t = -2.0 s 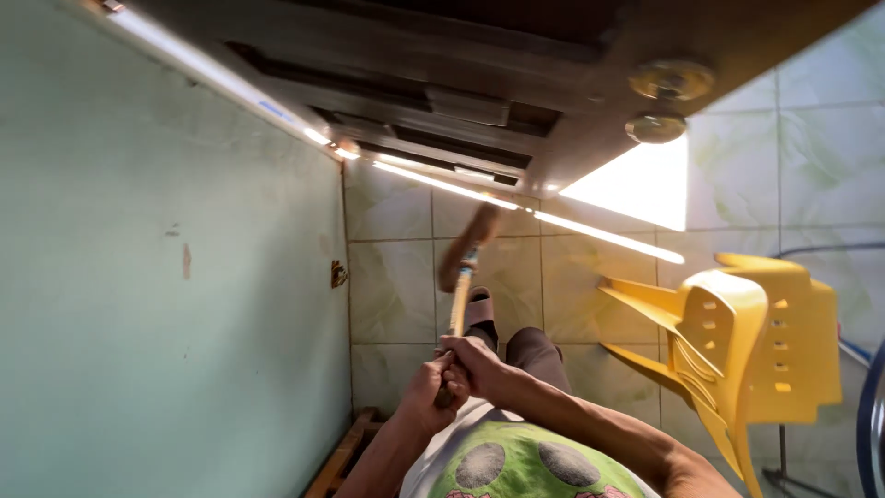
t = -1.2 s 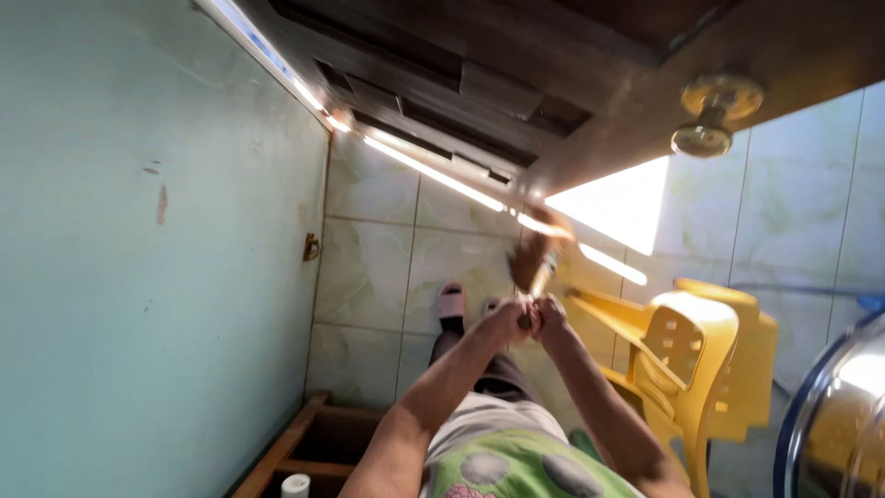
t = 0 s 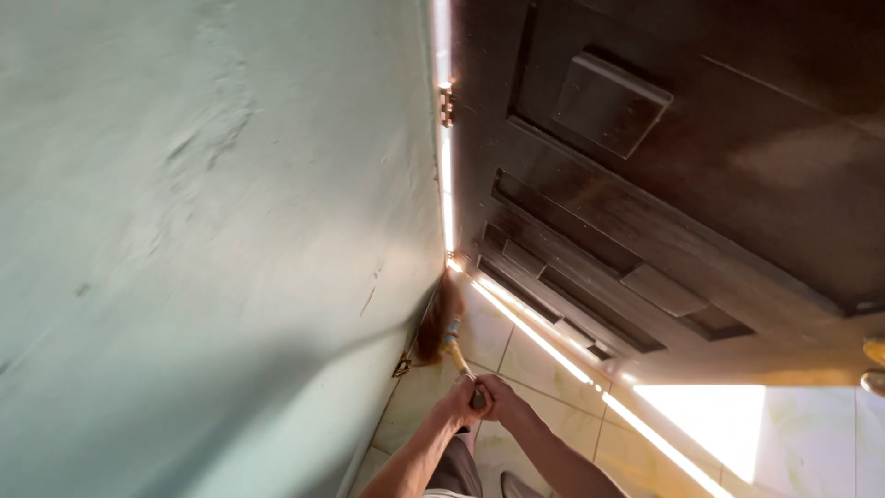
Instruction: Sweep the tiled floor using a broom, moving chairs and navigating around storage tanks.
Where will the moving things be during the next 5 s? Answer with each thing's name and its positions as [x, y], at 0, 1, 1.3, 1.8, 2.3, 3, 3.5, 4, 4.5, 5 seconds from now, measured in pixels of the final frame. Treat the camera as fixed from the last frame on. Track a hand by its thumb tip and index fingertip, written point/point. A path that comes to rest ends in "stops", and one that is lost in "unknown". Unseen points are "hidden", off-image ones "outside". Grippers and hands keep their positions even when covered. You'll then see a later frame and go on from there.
grass broom with yellow handle: [454, 346] [531, 456] outside outside outside outside outside outside outside outside
left hand: [476, 374]/[480, 376] [550, 492]/[551, 493] outside outside outside outside outside outside outside outside
right hand: [468, 377]/[467, 382] outside outside outside outside outside outside outside outside outside

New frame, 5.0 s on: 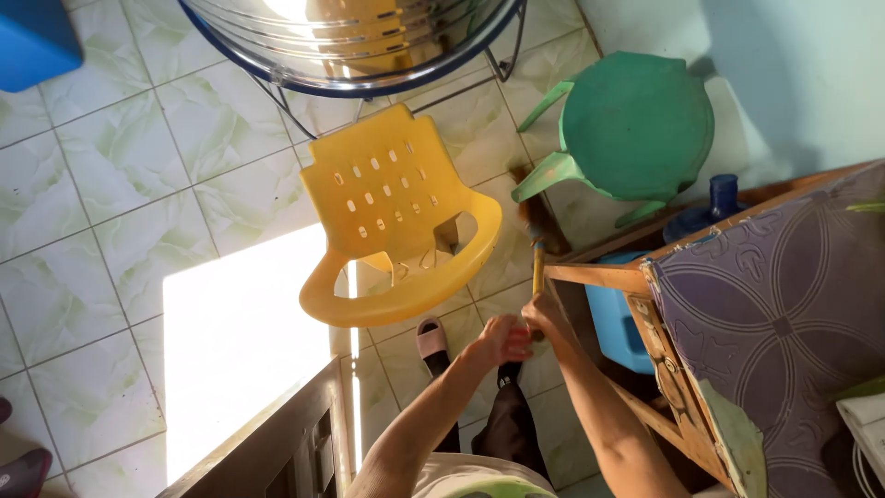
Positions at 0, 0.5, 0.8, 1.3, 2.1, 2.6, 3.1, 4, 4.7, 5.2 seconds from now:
grass broom with yellow handle: [538, 257] [433, 326] [370, 374] [355, 360] [289, 363] [302, 379] [362, 464] outside outside outside
yellow plastic chair: [394, 219] [394, 219] [394, 219] [394, 219] [378, 209] [421, 320] [490, 428] outside outside outside
left hand: [518, 315]/[524, 325] [467, 335]/[485, 335] [434, 345]/[446, 352] [356, 371]/[356, 378] [297, 376]/[293, 379] [316, 398]/[313, 400] [374, 481]/[367, 487] outside outside outside
right hand: [521, 295]/[514, 299] [470, 343]/[471, 354] [430, 366]/[435, 374] [399, 317]/[413, 301] [365, 293]/[367, 276] [425, 446]/[431, 424] outside outside outside outside

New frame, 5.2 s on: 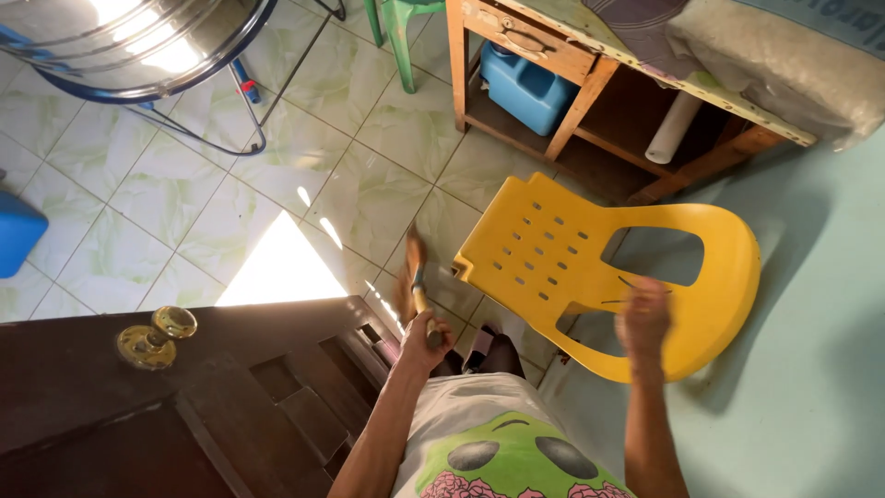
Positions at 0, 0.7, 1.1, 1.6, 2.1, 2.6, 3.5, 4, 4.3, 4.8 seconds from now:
grass broom with yellow handle: [418, 290] [439, 184] [466, 159] [437, 162] [396, 158] [333, 208] [328, 117] [241, 145] [272, 91] [180, 223]
left hand: [431, 311]/[433, 316] [428, 237]/[436, 249] [421, 192]/[424, 204] [395, 200]/[399, 207] [444, 232]/[449, 233] [366, 215]/[375, 217] [339, 150]/[344, 147] [298, 118]/[304, 120] [294, 123]/[299, 123] [239, 196]/[238, 191]
right hand: [632, 287]/[639, 280] [435, 243]/[431, 252] [425, 205]/[422, 211] [398, 208]/[403, 213] [441, 230]/[441, 222] [371, 233]/[373, 246] [339, 153]/[339, 159] [304, 116]/[301, 128] [301, 124]/[300, 122] [248, 196]/[245, 199]

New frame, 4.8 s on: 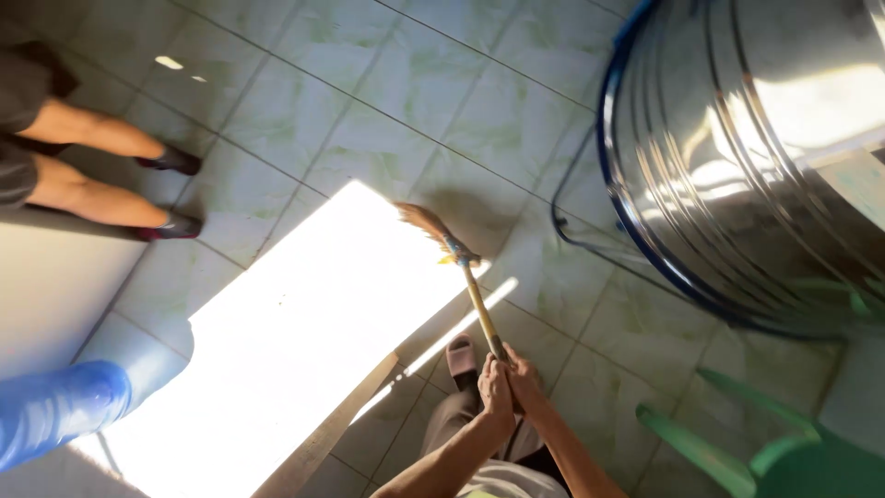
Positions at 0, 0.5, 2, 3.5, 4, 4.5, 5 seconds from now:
grass broom with yellow handle: [466, 271] [508, 140] [523, 269] [406, 241] [387, 116] [351, 122] [273, 105]
left hand: [499, 364]/[506, 357] [526, 242]/[512, 234] [539, 309]/[555, 314] [445, 256]/[450, 252] [360, 158]/[367, 156] [343, 60]/[351, 62] [342, 113]/[350, 113]
right hand: [501, 362]/[500, 342] [528, 223]/[515, 235] [570, 322]/[559, 336] [458, 269]/[452, 276] [442, 164]/[441, 170] [397, 161]/[399, 174] [344, 99]/[344, 106]

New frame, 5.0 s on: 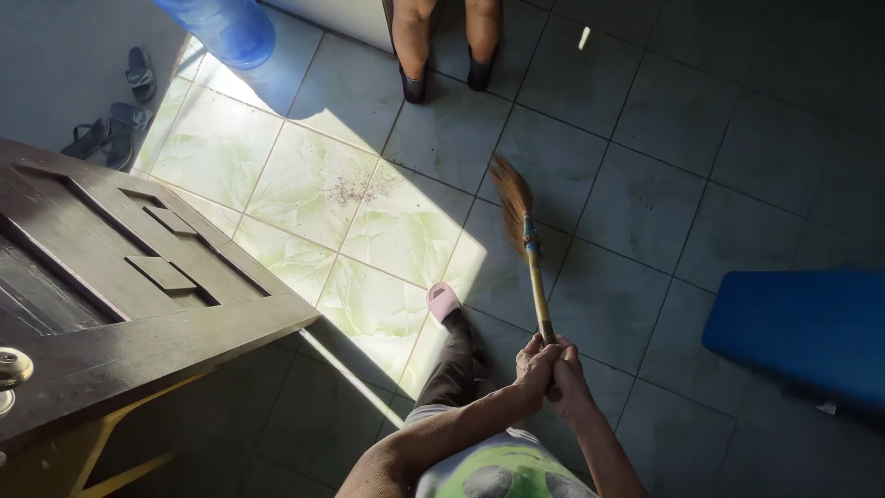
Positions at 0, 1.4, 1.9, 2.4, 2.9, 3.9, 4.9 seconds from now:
grass broom with yellow handle: [532, 253] [374, 204] [326, 293] outside [301, 412] [344, 328] [195, 217]
dark brown wooden door: [111, 297] [111, 297] [111, 297] [111, 297] [111, 297] [73, 323] [107, 296]
left hand: [531, 340]/[535, 339] [386, 236]/[392, 235] [391, 311]/[395, 299] [340, 475]/[344, 480] [306, 463]/[303, 468] outside [175, 276]/[190, 289]
right hand: [545, 343]/[541, 333] [404, 231]/[397, 241] [402, 316]/[396, 314] [351, 466]/[350, 473] [331, 406]/[333, 403] [371, 304]/[367, 301] [186, 163]/[184, 158]

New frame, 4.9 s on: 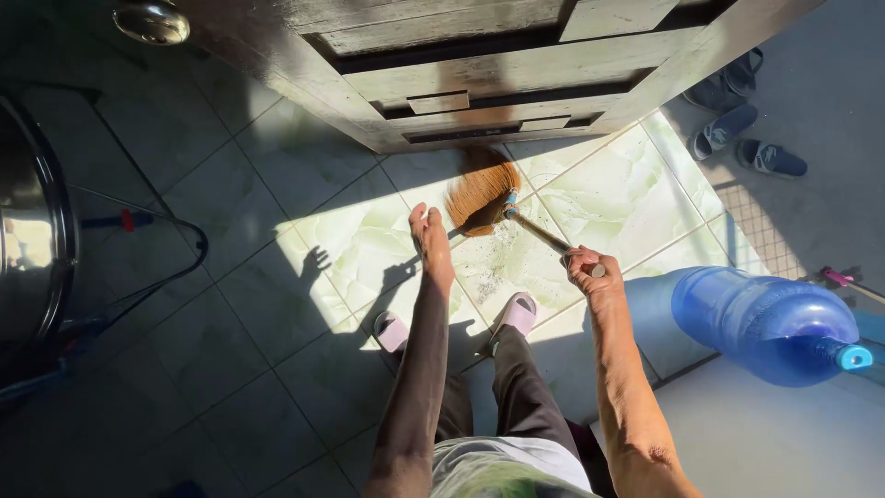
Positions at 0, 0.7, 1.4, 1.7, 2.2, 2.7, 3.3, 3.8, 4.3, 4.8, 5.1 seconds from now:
grass broom with yellow handle: [517, 217] [430, 329] [480, 313] [594, 224] [779, 140] [698, 263] [560, 356] [812, 222] [702, 251] [559, 204] [732, 172]
left hand: [432, 207]/[420, 200] [465, 389]/[465, 399] [530, 328]/[534, 339] [659, 255]/[660, 265] [833, 186]/[820, 195] [748, 336]/[737, 349] [602, 374]/[610, 381] [844, 277]/[842, 289] [743, 322]/[739, 337] [625, 238]/[621, 246] [769, 236]/[757, 244]
right hand: [576, 248]/[580, 252] [456, 399]/[455, 400] [526, 341]/[528, 344] [659, 255]/[660, 256] [801, 191]/[799, 188] [735, 341]/[724, 340] [611, 387]/[619, 390] [824, 282]/[825, 281] [749, 327]/[760, 330] [622, 244]/[628, 242] [761, 237]/[772, 237]

